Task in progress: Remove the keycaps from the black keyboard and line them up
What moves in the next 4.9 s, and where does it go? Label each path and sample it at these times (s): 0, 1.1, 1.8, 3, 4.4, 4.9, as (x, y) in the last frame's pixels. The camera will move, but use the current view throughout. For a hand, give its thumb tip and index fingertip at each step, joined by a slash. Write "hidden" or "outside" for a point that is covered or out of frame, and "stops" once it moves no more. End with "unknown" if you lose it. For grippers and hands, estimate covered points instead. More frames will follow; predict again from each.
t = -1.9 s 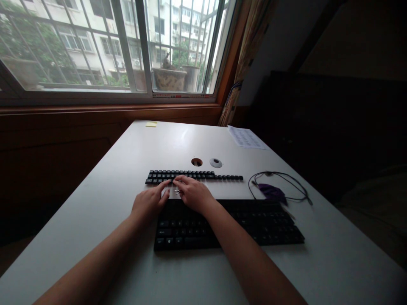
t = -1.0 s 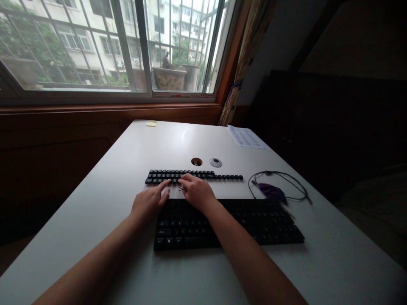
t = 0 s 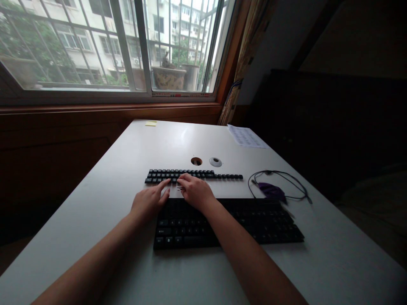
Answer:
wire keycap puller: (181, 188) (181, 187) (188, 183) (218, 200) (219, 204) (218, 207)
left hand: (167, 191)/(169, 180) (166, 190)/(167, 179) (165, 188)/(165, 183) (170, 194)/(165, 199) stops
right hand: (183, 189)/(177, 183) (184, 188)/(178, 183) (185, 179)/(181, 175) (212, 196)/(217, 206) (220, 189)/(220, 199) (212, 203)/(215, 211)

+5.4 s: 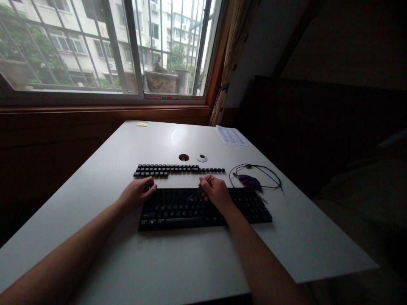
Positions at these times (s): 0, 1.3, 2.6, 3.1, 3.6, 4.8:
wire keycap puller: (198, 190) (195, 193) (193, 194) (191, 194) (190, 190) (188, 190)
black keycap: hidden hidden hidden hidden (182, 201) (174, 194)
left hand: (156, 187)/(151, 191) (174, 208)/(184, 203) (177, 208)/(186, 202) (178, 206)/(182, 204) (175, 205)/(181, 203) (171, 196)/(172, 195)
right hand: (200, 178)/(201, 186) (190, 187)/(192, 194) (187, 191)/(189, 196) (187, 191)/(188, 197) (193, 183)/(191, 191) (188, 188)/(187, 191)

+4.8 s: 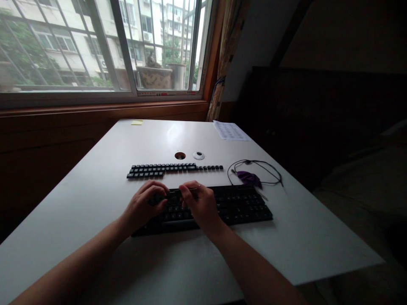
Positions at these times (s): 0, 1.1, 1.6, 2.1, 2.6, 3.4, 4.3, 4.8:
wire keycap puller: (182, 191) (185, 188) (185, 190) (183, 196) (179, 200) (181, 201) (183, 198) (186, 190)
black keycap: (168, 197) (168, 194) (169, 193) (169, 192) (168, 196) (170, 196) (170, 194) (172, 187)
left hand: (165, 199)/(165, 197) (165, 199)/(166, 197) (165, 197)/(168, 192) (164, 192)/(166, 189) (167, 196)/(166, 197) (167, 198)/(170, 197) (167, 198)/(170, 196) (126, 172)/(130, 169)
right hand: (182, 189)/(182, 193) (188, 184)/(186, 188) (187, 187)/(183, 188) (179, 195)/(174, 191) (172, 201)/(168, 197) (174, 200)/(172, 196) (173, 199)/(172, 194) (174, 191)/(175, 185)

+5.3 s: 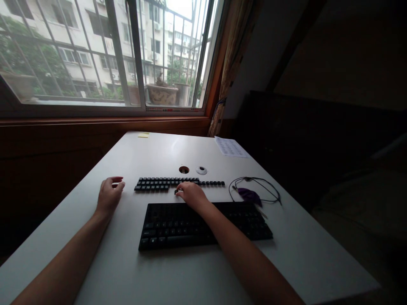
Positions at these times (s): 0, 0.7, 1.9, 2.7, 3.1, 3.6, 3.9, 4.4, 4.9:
wire keycap puller: (182, 195) (182, 195) (176, 196) (176, 196) (180, 192) (216, 187) (225, 203) (227, 197) (221, 200)
right hand: (177, 193)/(177, 190) (179, 193)/(176, 192) (177, 195)/(171, 187) (177, 195)/(170, 186) (179, 190)/(172, 184) (220, 173)/(213, 180) (235, 186)/(229, 195) (232, 186)/(230, 196) (223, 188)/(221, 196)

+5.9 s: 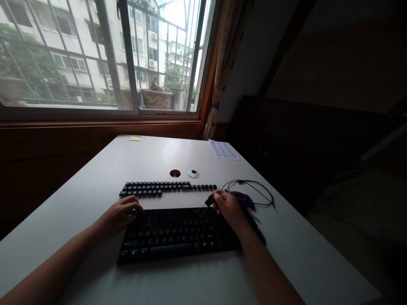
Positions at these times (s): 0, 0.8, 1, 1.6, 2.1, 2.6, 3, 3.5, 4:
wire keycap puller: (209, 203) (206, 209) (206, 209) (205, 209) (195, 210) (194, 212) (196, 212) (196, 213) (191, 218)
right hand: (215, 194)/(210, 198) (211, 196)/(209, 201) (211, 197)/(208, 202) (209, 196)/(207, 202) (201, 201)/(199, 204) (199, 206)/(199, 205) (199, 207)/(199, 208) (199, 208)/(200, 209) (191, 215)/(191, 216)

